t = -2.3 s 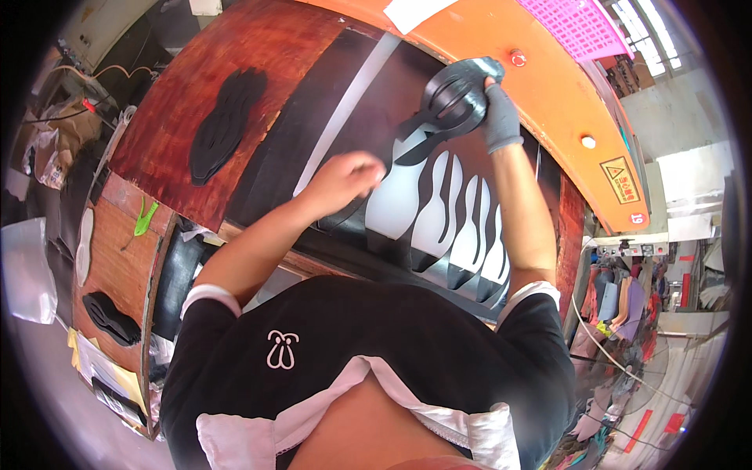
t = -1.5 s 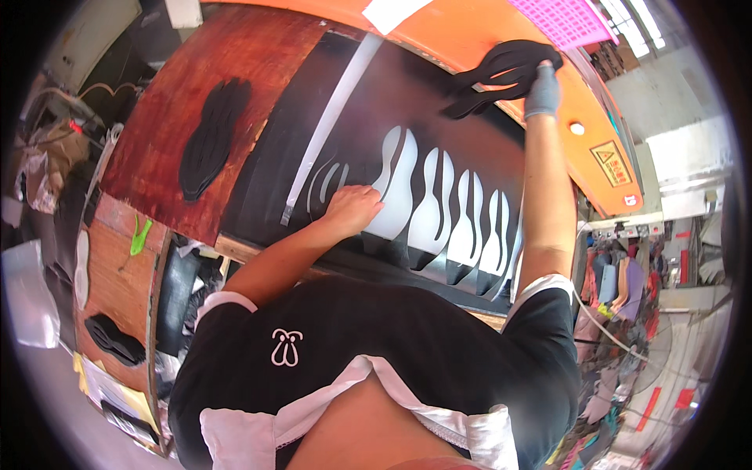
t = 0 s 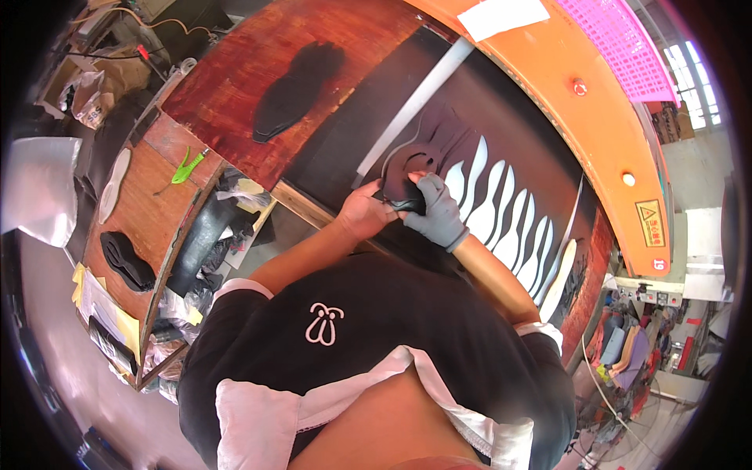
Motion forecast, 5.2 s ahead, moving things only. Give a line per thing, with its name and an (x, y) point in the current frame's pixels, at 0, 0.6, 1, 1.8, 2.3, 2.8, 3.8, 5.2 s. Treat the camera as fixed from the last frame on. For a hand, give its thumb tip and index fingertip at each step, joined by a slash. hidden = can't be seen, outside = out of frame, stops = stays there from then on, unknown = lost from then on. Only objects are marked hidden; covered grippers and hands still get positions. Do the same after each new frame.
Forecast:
bunch of black cut insole pieces: (421, 153) (428, 150) (470, 101) (572, 90) (446, 149) (447, 147) (381, 106) (300, 84)
black sheet with cut-outs: (499, 135) (499, 135) (499, 135) (499, 135) (499, 135) (499, 135) (499, 135) (515, 154)
left hand: (381, 179)/(400, 180) (387, 182)/(399, 183) (405, 179)/(406, 151) (417, 153)/(414, 123) (448, 164)/(453, 154) (450, 186)/(449, 133) (353, 123)/(331, 91) (343, 155)/(335, 143)
right hand: (405, 213)/(413, 176) (419, 192)/(425, 168) (493, 104)/(487, 107) (618, 89)/(604, 81) (469, 141)/(471, 114) (462, 106)/(473, 87) (397, 80)/(397, 77) (511, 294)/(521, 296)

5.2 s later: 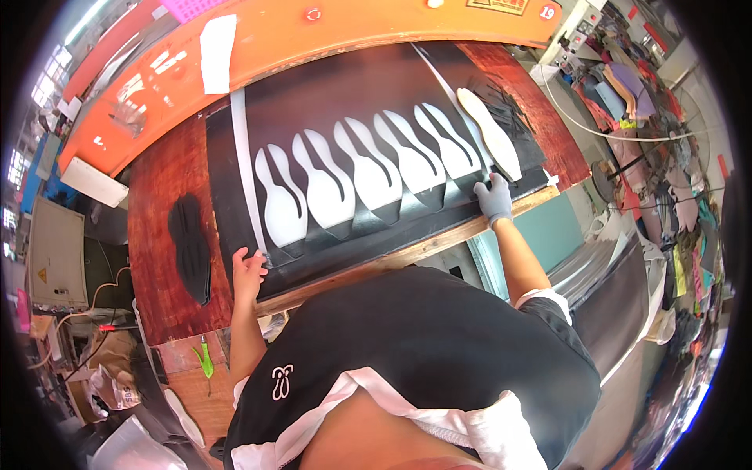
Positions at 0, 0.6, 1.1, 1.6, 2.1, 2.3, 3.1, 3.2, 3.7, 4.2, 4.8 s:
black sheet with cut-outs: (347, 106) (346, 109) (358, 151) (352, 155) (356, 153) (352, 149) (345, 149) stops
cream insole-shaped cutting die: (490, 132) (490, 132) (490, 132) (490, 132) (490, 132) (490, 132) (482, 127) (481, 126) (486, 118) (292, 146) (272, 163)
left hand: (258, 253)/(249, 251) (266, 264)/(265, 257) (291, 350)/(297, 342) (265, 306)/(259, 304) (308, 240)/(302, 232) (285, 264)/(287, 250) (387, 317)/(381, 304) (383, 323)/(377, 312) (293, 257)/(277, 238) (297, 256)/(284, 240) (264, 225)/(261, 213)
right hand: (471, 184)/(482, 174) (494, 168)/(496, 174) (513, 230)/(514, 238) (508, 224)/(510, 215) (457, 208)/(461, 196) (471, 184)/(464, 182) (470, 143)/(480, 119) (472, 138)/(481, 117) (486, 116)/(481, 112) (285, 150)/(300, 129) (307, 199)/(309, 158)

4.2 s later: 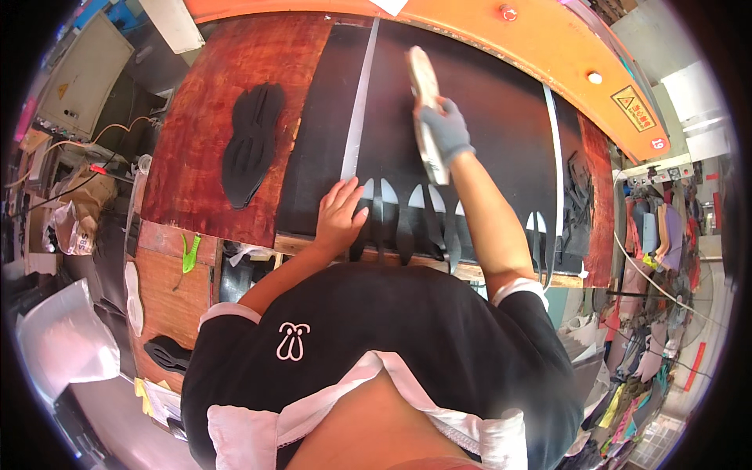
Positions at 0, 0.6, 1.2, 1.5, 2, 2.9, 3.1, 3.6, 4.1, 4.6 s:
cream insole-shaped cutting die: (428, 113) (396, 113) (392, 116) (392, 116) (391, 116) (380, 109) stops
red-brown wooden sliding board: (197, 132) (197, 132) (197, 132) (197, 132) (197, 132) (197, 132) (203, 106) (191, 151) (193, 176) (199, 143)
left hand: (364, 211)/(360, 189) (349, 163)/(351, 150) (384, 61)/(380, 55) (391, 60)/(386, 53) (390, 49)/(393, 55) (325, 216)/(324, 210) (325, 209)/(319, 214) (321, 194)/(309, 203) (320, 196)/(308, 207) (324, 199)/(314, 211)
right hand: (417, 110)/(434, 99) (406, 166)/(425, 130) (388, 184)/(406, 149) (388, 185)/(408, 145) (388, 186)/(406, 145) (515, 238)/(520, 233) (513, 236)/(519, 236) (499, 224)/(506, 224) (497, 224)/(506, 223) (505, 228)/(511, 228)

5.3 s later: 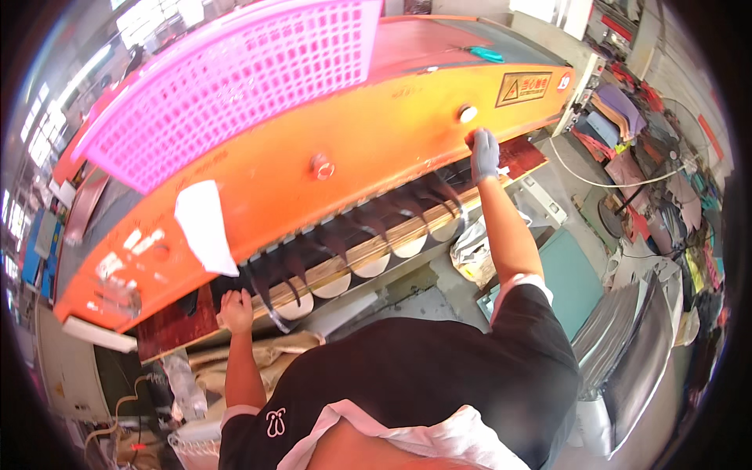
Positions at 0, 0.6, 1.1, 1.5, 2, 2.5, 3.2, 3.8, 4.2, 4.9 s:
cream insole-shaped cutting die: (260, 214) (260, 214) (260, 214) (260, 214) (260, 214) (267, 231) (279, 217) (279, 224) (281, 218) (304, 220)
red-brown wooden sliding board: (170, 323) (172, 327) (171, 321) (164, 368) (147, 326) stops
black slotted insole piece: hidden hidden hidden hidden hidden hidden hidden (259, 224) (255, 238) (258, 246)
left hand: (243, 291)/(241, 302) (230, 295)/(228, 304) (231, 290)/(227, 302) (270, 357)/(265, 364) (270, 363)/(267, 371) (275, 297)/(264, 282) (275, 302)/(268, 289) (285, 268)/(269, 240) (265, 275)/(263, 271) (262, 282)/(264, 276)
right hand: (477, 134)/(469, 140) (421, 197)/(425, 199) (416, 202)/(423, 203) (468, 249)/(475, 252) (373, 208)/(379, 179) (248, 257)/(269, 220) (259, 212)/(266, 213) (263, 217)/(272, 217) (270, 208)/(272, 215) (292, 239)/(306, 213)

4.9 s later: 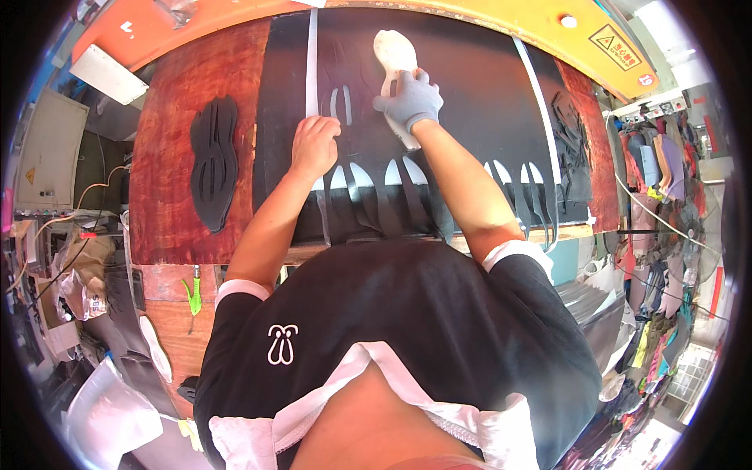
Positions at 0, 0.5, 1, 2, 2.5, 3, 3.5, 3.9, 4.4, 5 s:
cream insole-shaped cutting die: (399, 87) (398, 86) (401, 87) hidden hidden hidden (409, 176) (409, 176) (417, 235) (469, 236)
red-brown wooden sliding board: (165, 155) (165, 155) (165, 155) (170, 213) (187, 213) (188, 219) (206, 295) (198, 310) (210, 334) (210, 334)
black slotted insole piece: (341, 100) (340, 99) (339, 97) hidden hidden hidden (366, 282) stops
left hand: (328, 138)/(334, 133) (329, 133)/(337, 129) (330, 134)/(337, 126) (314, 210)/(305, 224) (299, 166)/(293, 177) (304, 165)/(293, 176) (334, 285)/(328, 298) (355, 346)/(350, 356) (397, 314)/(393, 304) (404, 317)/(394, 307)
right hand: (380, 104)/(403, 80) (377, 103)/(400, 79) (402, 93)/(423, 76) (570, 175)/(568, 170) (533, 154)/(536, 152) (542, 152)/(540, 155) (554, 234)/(550, 235) (538, 264)/(547, 245) (403, 275)/(426, 240) (482, 263)/(460, 247)

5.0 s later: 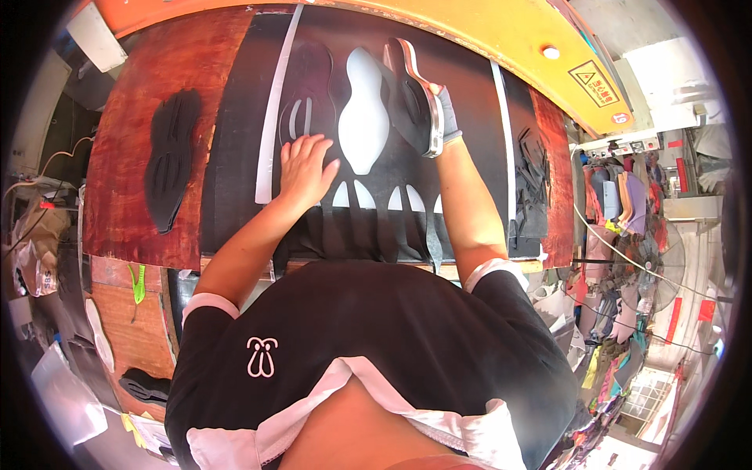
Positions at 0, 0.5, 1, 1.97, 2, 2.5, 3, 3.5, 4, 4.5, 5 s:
cream insole-shaped cutting die: (417, 96) (417, 98) (422, 96) (423, 97) (423, 97) (423, 95) (426, 97) (426, 110) (416, 118) stops
black slotted insole piece: (407, 100) (405, 100) (344, 108) (350, 107) stops
left hand: (335, 161)/(326, 142) (417, 144)/(400, 144) (320, 154)/(311, 169) (414, 176)/(434, 151) (414, 177)/(434, 151) (413, 181)/(436, 150) (386, 166)/(397, 136) (355, 159)/(355, 136) (352, 155)/(355, 135) stops
right hand: (430, 88)/(407, 76) (436, 85)/(408, 67) (434, 91)/(412, 74) (453, 83)/(420, 74) (452, 84)/(420, 74) (451, 89)/(420, 79) (448, 93)/(420, 82) (427, 102)/(422, 93) (397, 126)/(428, 106) (392, 125)/(423, 108) (435, 119)/(448, 111)

